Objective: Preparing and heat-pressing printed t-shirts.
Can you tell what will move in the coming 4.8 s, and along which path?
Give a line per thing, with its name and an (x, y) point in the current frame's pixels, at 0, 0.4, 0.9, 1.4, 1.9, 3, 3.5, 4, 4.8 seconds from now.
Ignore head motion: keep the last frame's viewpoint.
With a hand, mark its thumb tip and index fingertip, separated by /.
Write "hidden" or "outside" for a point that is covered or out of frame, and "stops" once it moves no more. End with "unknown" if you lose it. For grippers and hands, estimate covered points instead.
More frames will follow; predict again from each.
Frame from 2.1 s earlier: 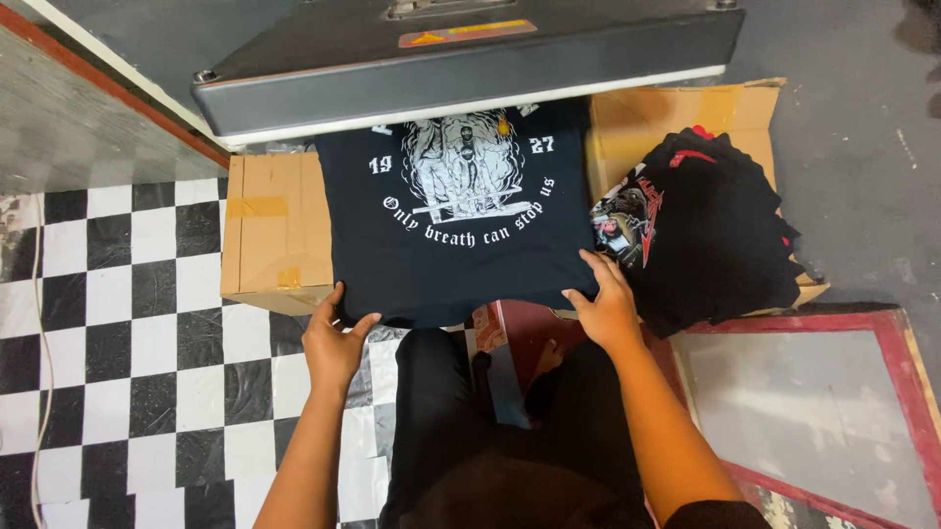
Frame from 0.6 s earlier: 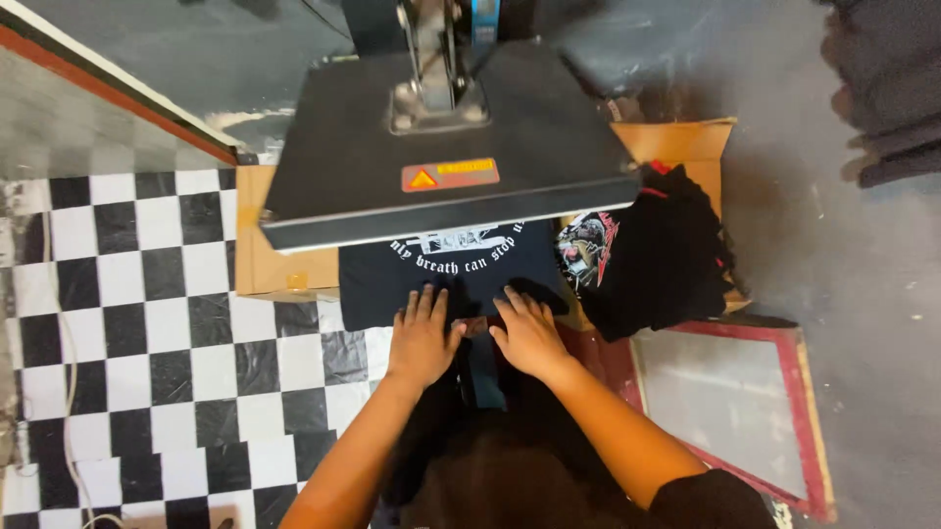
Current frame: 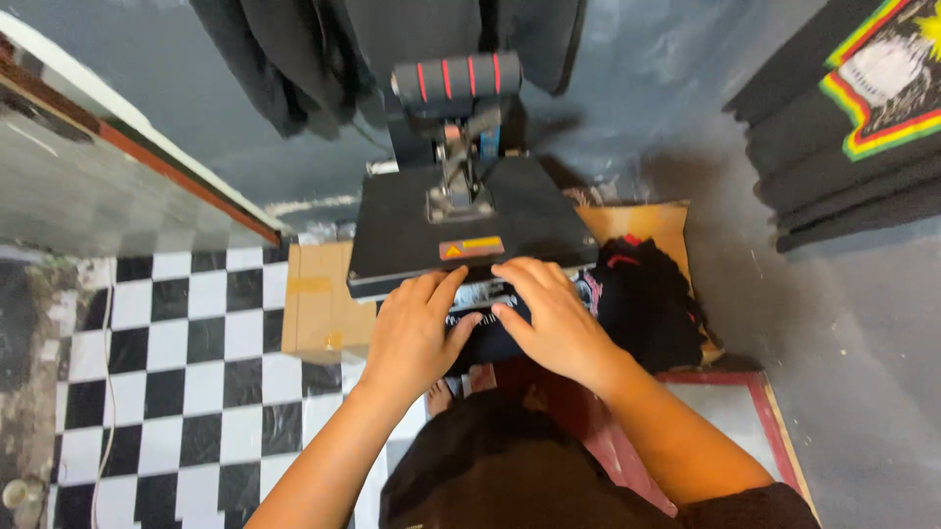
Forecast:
heat press lid with lever handle: (462, 198) (461, 206) (467, 242) (469, 245) (467, 270) (462, 281) stops
left hand: (475, 319)/(460, 268) (441, 140)/(435, 42) (445, 130)/(436, 67) (448, 204)/(441, 136) (461, 363)/(462, 359) (456, 372)/(456, 362) stops
right hand: (499, 310)/(500, 270) (458, 151)/(459, 69) (461, 125)/(453, 63) (471, 213)/(463, 146) (487, 359)/(483, 352) (479, 368)/(478, 357) stops

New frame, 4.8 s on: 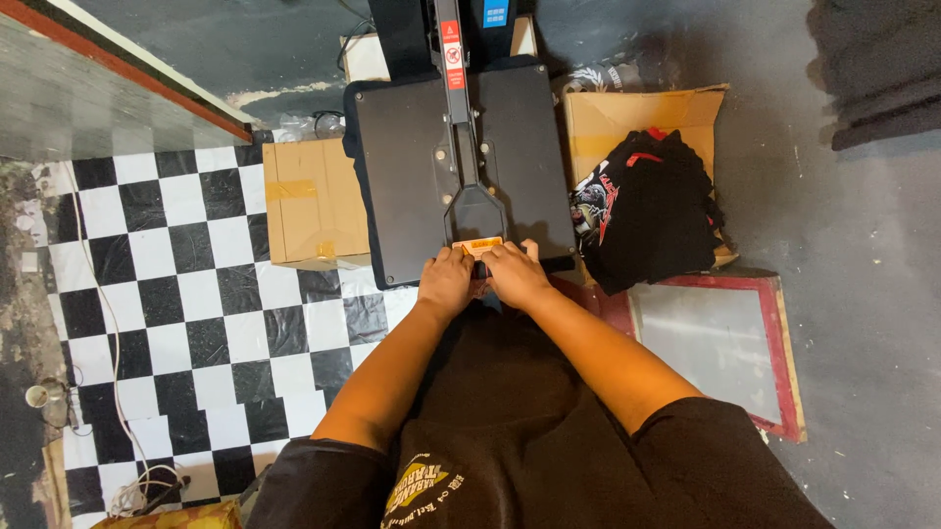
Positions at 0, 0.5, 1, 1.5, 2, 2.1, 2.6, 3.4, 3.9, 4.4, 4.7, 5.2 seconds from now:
black Forever Green printed t-shirt: (357, 162) (357, 162) (357, 162) (357, 162) (357, 162) (357, 162) (357, 162) (444, 217) (442, 160) (433, 153) (432, 155) (448, 226)
heat press lid with lever handle: (465, 173) (464, 175) (466, 172) (461, 91) (460, 74) (457, 77) (459, 93) (443, 80) hidden hidden hidden hidden
left hand: (473, 280)/(467, 262) (477, 285)/(467, 262) (476, 293)/(475, 267) (477, 179)/(457, 141) outside outside outside (436, 233)/(429, 213) (389, 255)/(363, 231) (345, 254)/(332, 258) (349, 257)/(328, 257) (362, 345)/(345, 342)
right hand: (491, 280)/(486, 265) (490, 280)/(484, 266) (497, 286)/(493, 271) (503, 175)/(511, 141) outside outside outside (459, 235)/(453, 212) (518, 233)/(536, 204) (527, 228)/(551, 221) (525, 232)/(549, 223) (539, 320)/(560, 308)

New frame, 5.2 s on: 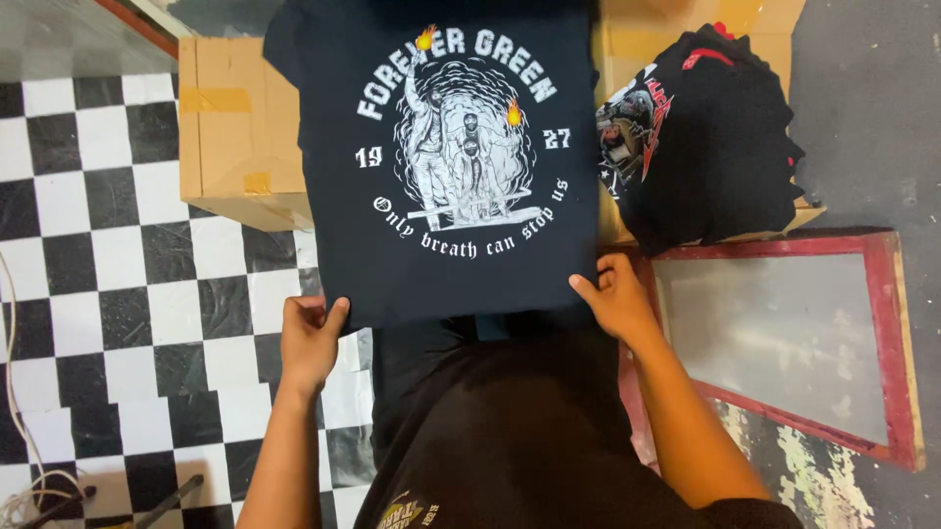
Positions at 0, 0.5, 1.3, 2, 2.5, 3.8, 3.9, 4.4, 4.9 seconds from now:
left hand: (346, 301)/(327, 299) (430, 192)/(417, 160) (449, 191)/(426, 147) (421, 185)/(397, 144) (461, 203)/(434, 158) (461, 205)/(443, 164) (460, 207)/(444, 164) (461, 216)/(459, 192) (459, 224)/(460, 204)
right hand: (573, 281)/(600, 268) (494, 207)/(503, 166) (475, 170)/(483, 128) (497, 189)/(509, 146) (506, 191)/(524, 148) (481, 202)/(521, 145) (484, 204)/(516, 147) (470, 216)/(475, 195) (476, 216)/(475, 197)

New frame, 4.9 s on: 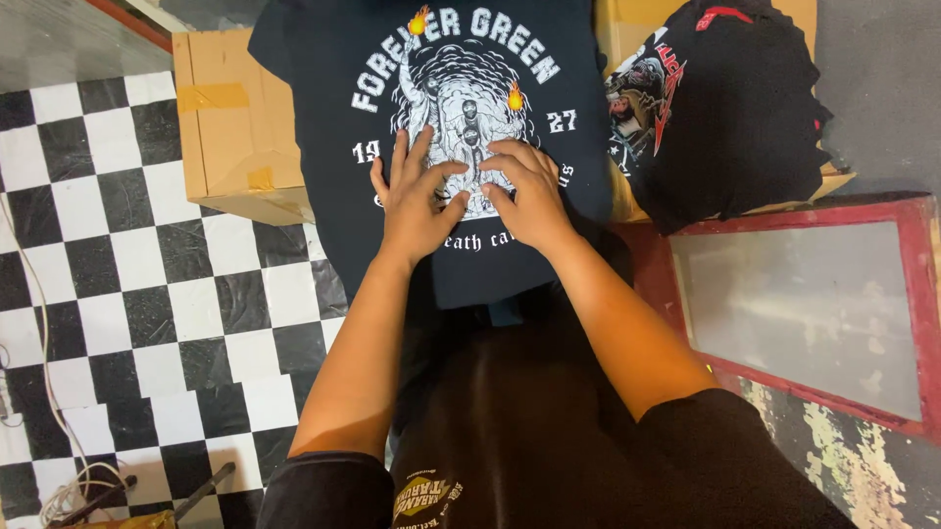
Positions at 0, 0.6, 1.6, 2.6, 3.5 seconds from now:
black Forever Green printed t-shirt: (460, 138) (461, 133) (463, 133) (462, 113) (450, 33)
left hand: (467, 199)/(467, 178) (466, 214)/(465, 185) (468, 214)/(467, 185) (388, 297)/(344, 248) (367, 217)/(319, 168)
right hand: (484, 189)/(482, 169) (491, 202)/(482, 150) (481, 207)/(481, 147) (576, 259)/(605, 188) (576, 176)/(602, 128)

